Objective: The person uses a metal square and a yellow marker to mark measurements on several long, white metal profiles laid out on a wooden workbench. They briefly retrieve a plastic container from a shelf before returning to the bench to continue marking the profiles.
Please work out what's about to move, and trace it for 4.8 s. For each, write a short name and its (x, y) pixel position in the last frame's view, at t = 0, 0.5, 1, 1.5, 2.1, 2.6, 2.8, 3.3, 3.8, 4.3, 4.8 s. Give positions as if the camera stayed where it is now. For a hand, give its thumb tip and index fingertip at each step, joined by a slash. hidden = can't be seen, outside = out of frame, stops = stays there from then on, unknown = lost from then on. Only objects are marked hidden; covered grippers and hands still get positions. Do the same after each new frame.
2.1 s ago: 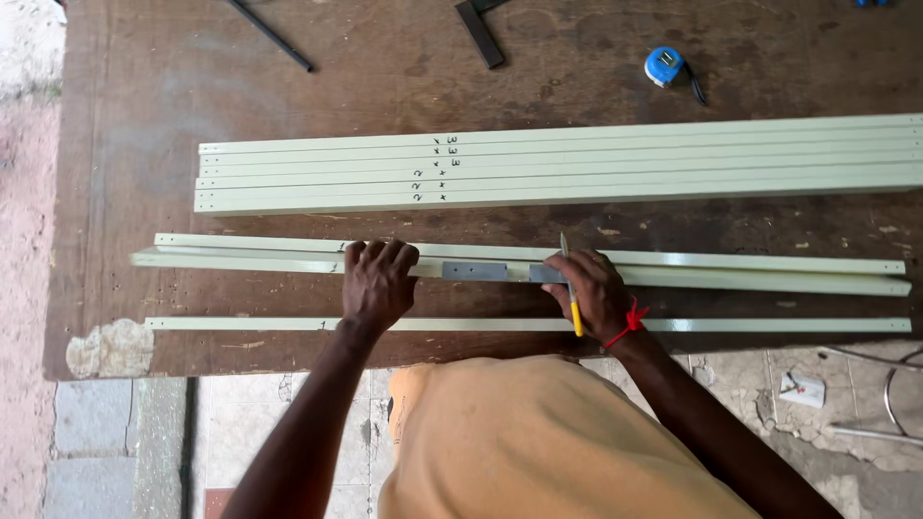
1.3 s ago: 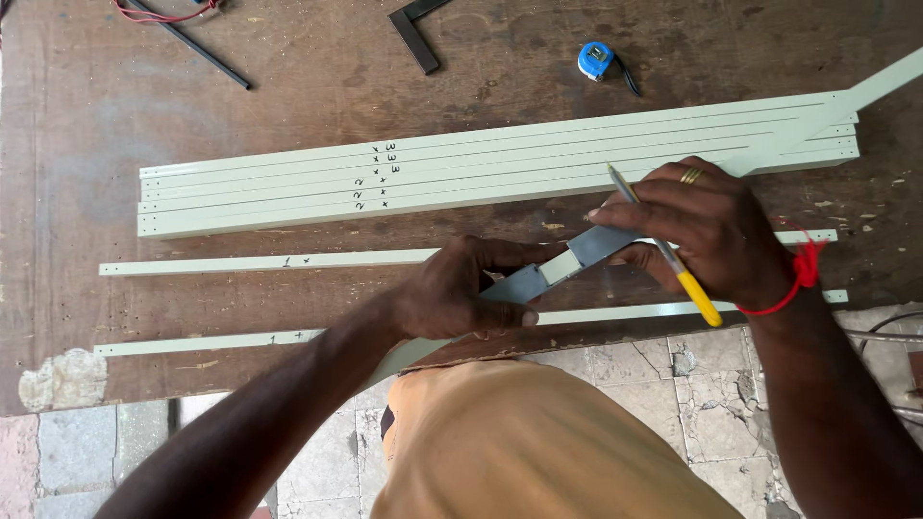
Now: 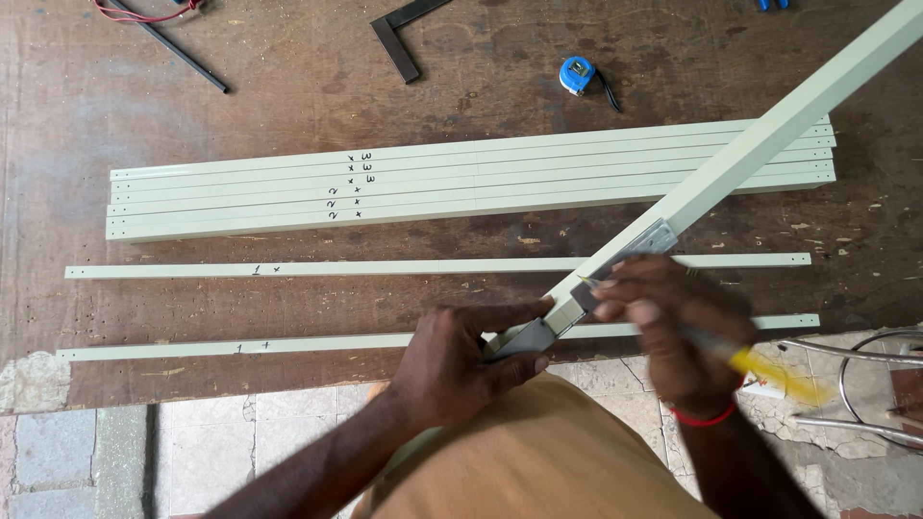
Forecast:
yellow-capped marker pen: (721, 350) (670, 391) (666, 396) (679, 388) (671, 402) (665, 385) (648, 388) (681, 363) (682, 353) (688, 355) (641, 400)
grey slotted metal template: (580, 300) (583, 295) (582, 298) (582, 300) (586, 299) (560, 285) (561, 288) (560, 295) (556, 293) (559, 298) (559, 305)
white metal profile marked 1: (571, 294) (575, 292) (574, 295) (576, 297) (578, 299) (561, 286) (562, 290) (561, 296) (555, 295) (558, 300) (556, 307)
left hand: (546, 361)/(550, 303) (548, 363)/(546, 301) (549, 363)/(548, 301) (550, 365)/(547, 303) (550, 368)/(547, 309) (514, 310)/(544, 304) (515, 314)/(543, 314) (522, 324)/(545, 314) stops
right hand: (639, 298)/(613, 294) (599, 321)/(609, 321) (600, 322)/(604, 320) (593, 342)/(593, 345) (593, 347)/(590, 345) (581, 357)/(585, 353) (574, 350)/(579, 351) (616, 318)/(616, 326) (621, 289)/(623, 291) (613, 300)/(612, 305) (569, 355)/(569, 353)

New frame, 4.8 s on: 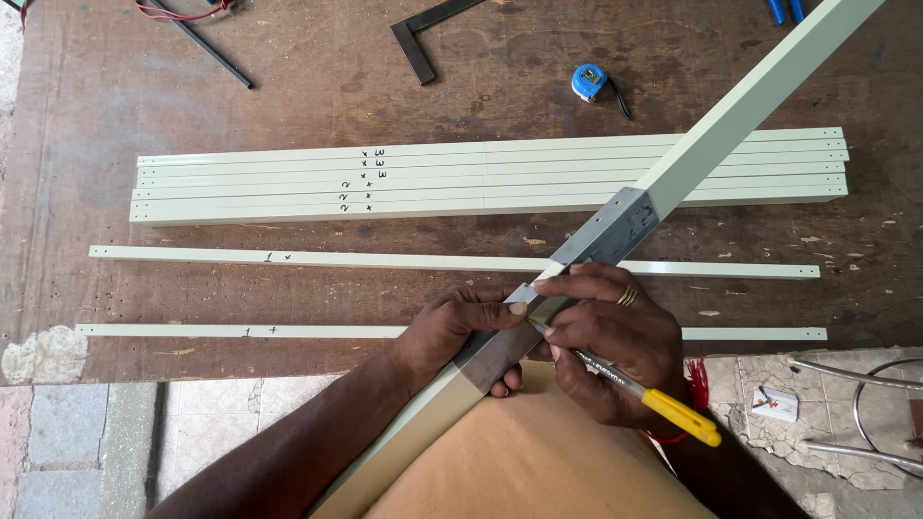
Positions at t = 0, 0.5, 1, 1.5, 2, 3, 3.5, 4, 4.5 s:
yellow-capped marker pen: (629, 385) (656, 286) (560, 321) (549, 329) (472, 264) (613, 292) (621, 293) (710, 331) (616, 391)
grey slotted metal template: (555, 293) (491, 294) (386, 284) (394, 271) (417, 256) (510, 302) (513, 307) (548, 302) (548, 299)
white metal profile marked 1: (551, 293) (481, 286) (448, 301) (442, 313) stops
white metal profile marked 1: (453, 262) (453, 262) (453, 262) (453, 262) (455, 257) (506, 300) (510, 305) (535, 295) (535, 294)
left hand: (518, 304)/(543, 310) (404, 316)/(451, 285) (331, 316)/(344, 296) (360, 308)/(361, 289) (379, 292)/(370, 239) (480, 355)/(499, 292) (485, 365)/(502, 303) (503, 370)/(508, 305) (503, 372)/(511, 295)
right hand: (561, 339)/(561, 337) (626, 256)/(621, 241) (536, 313)/(537, 293) (522, 335)/(521, 299) (455, 267)/(455, 241) (580, 288)/(551, 249) (568, 303)/(554, 255) (605, 317)/(575, 283) (561, 322)/(567, 319)

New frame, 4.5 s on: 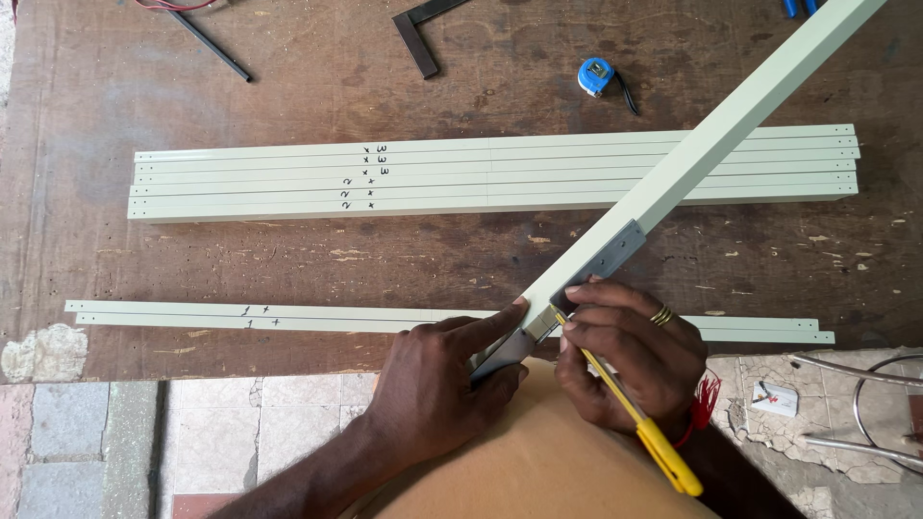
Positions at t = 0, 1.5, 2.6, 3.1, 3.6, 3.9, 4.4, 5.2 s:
yellow-capped marker pen: (627, 404) (631, 402) (629, 394) (665, 353) (666, 349) (664, 348) (671, 337) (708, 302)
grey slotted metal template: (557, 307) (556, 311) (534, 303) (536, 310) (532, 312) (533, 314) (534, 311) (521, 297)
white metal profile marked 1: (545, 304) (545, 307) (532, 305) (534, 313) (530, 316) (530, 318) (531, 316) (517, 301)
left hand: (511, 382)/(518, 302) (512, 386)/(521, 306) (490, 325)/(522, 323) (498, 330)/(525, 328) (495, 329)/(524, 327) (495, 329)/(523, 329) (492, 323)/(520, 331) (489, 357)/(505, 320)
right hand: (571, 332)/(578, 330) (564, 367)/(566, 363) (563, 375)/(549, 366) (595, 320)/(587, 316) (616, 310)/(608, 301) (613, 311)/(603, 307) (584, 293)/(573, 295) (633, 267)/(632, 246)

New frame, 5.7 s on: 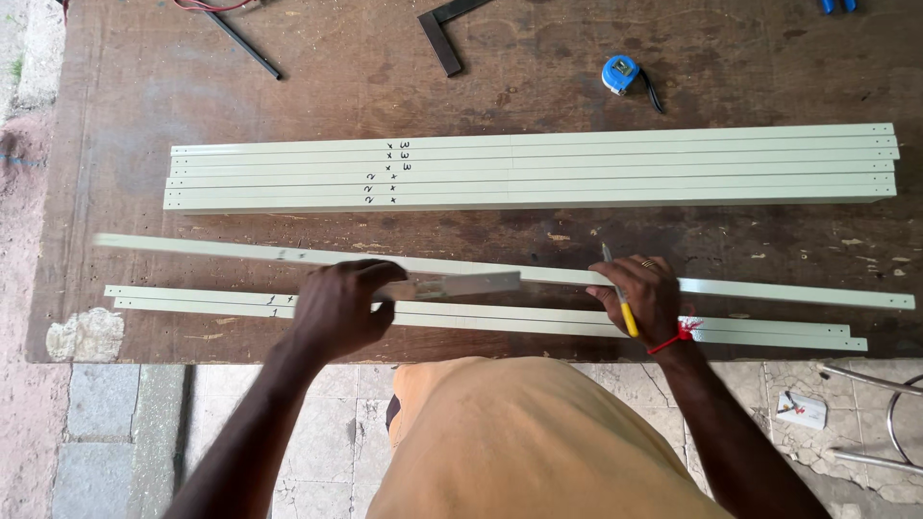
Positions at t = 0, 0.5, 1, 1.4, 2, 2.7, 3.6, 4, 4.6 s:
yellow-capped marker pen: (619, 291) (584, 314) (604, 257) (674, 309) (569, 254) (636, 266) (708, 347) (652, 398) (671, 376)
grey slotted metal template: (444, 287) (391, 265) (566, 240) (623, 283) (529, 238) (538, 252) (549, 307) (552, 311) (557, 314)
white metal profile marked 1: (502, 272) (490, 293) (482, 295) stops
white metal profile marked 2: (526, 199) (526, 199) (526, 199) (517, 203) (498, 231) (533, 243) (566, 297) (578, 304) (588, 309)
left hand: (381, 296)/(403, 276) (358, 309)/(352, 287) (536, 297)/(551, 268) (408, 214)/(412, 195) (408, 236)/(431, 222) (375, 261)/(421, 239) (517, 326)/(528, 335) (520, 333)/(527, 341) (525, 338)/(533, 345)
right hand: (591, 288)/(597, 270) (561, 338)/(556, 283) (560, 248)/(559, 226) (638, 292)/(628, 271) (545, 255)/(535, 215) (616, 249)/(600, 221) (635, 318)/(618, 302) (602, 330)/(606, 324) (600, 341)/(601, 341)

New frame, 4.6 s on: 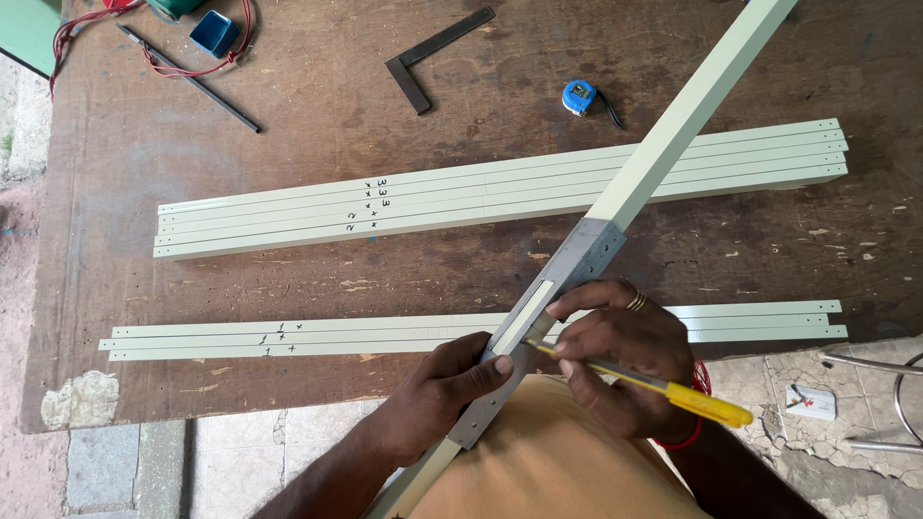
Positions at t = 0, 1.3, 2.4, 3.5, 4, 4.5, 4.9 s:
yellow-capped marker pen: (642, 381) (613, 383) (647, 353) (610, 376) (692, 291) (614, 279) (590, 271)
grey slotted metal template: (535, 332) (552, 313) (549, 318) (554, 327) (534, 308) (436, 262) (430, 251)
white metal profile marked 2: (535, 327) (527, 325) (519, 320) (525, 335) (499, 328) (442, 287) (479, 283)
left hand: (505, 358)/(517, 364) (517, 397)/(486, 336) (528, 390)/(489, 339) (526, 400)/(498, 347) (498, 389)/(487, 344) (393, 296)/(394, 258) (418, 310)/(394, 273)
right hand: (573, 354)/(573, 354) (554, 385)/(542, 374) (602, 321)/(593, 312) (556, 389)/(543, 385) (642, 265)/(626, 239) (581, 278)/(587, 261) (563, 282)/(566, 257)

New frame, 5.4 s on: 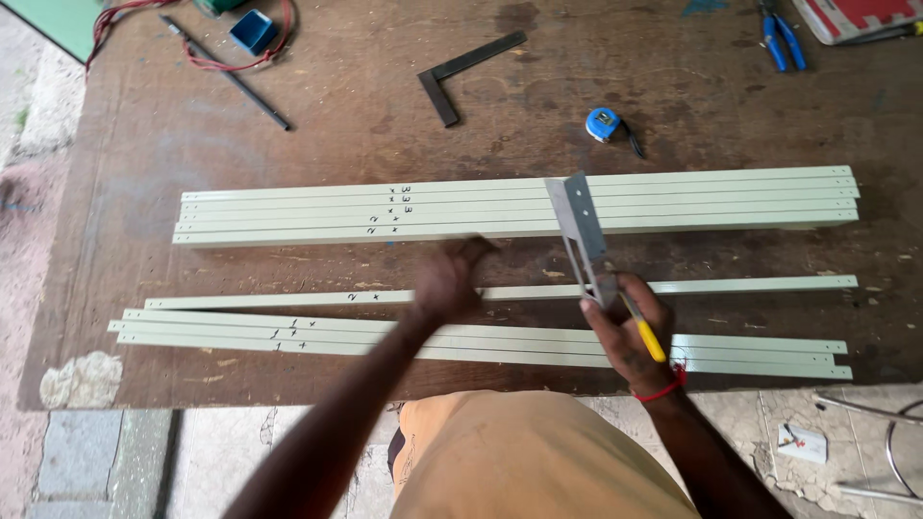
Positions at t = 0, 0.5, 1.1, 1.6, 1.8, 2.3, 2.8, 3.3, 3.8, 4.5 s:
yellow-capped marker pen: (636, 314) (643, 317) (585, 305) (623, 323) (623, 324) (741, 366) (653, 430) (650, 428) (666, 415) (695, 327)
grey slotted metal template: (584, 245) (583, 280) (512, 307) (547, 336) (545, 337) (574, 327) (585, 319) (585, 316) (584, 304) (600, 232)
white metal profile marked 2: (513, 228) (504, 226) (632, 290) (726, 317) (684, 329) (659, 317) (671, 301) (655, 310) (645, 317) (663, 278)
left hand: (477, 295)/(490, 257) (417, 236)/(413, 226) (452, 372)/(466, 302) (526, 385)/(546, 319) (531, 384)/(545, 321) (538, 383)/(560, 315) (547, 384)/(563, 306) (549, 378)/(568, 302) (551, 367)/(567, 291) (561, 297)/(579, 224)
right hand: (587, 302)/(597, 288) (603, 308)/(615, 269) (571, 302)/(550, 272) (587, 341)/(563, 294) (588, 341)/(562, 294) (665, 359)/(619, 317) (601, 359)/(612, 360) (600, 352)/(606, 355) (603, 346)/(603, 343) (611, 292)/(603, 291)

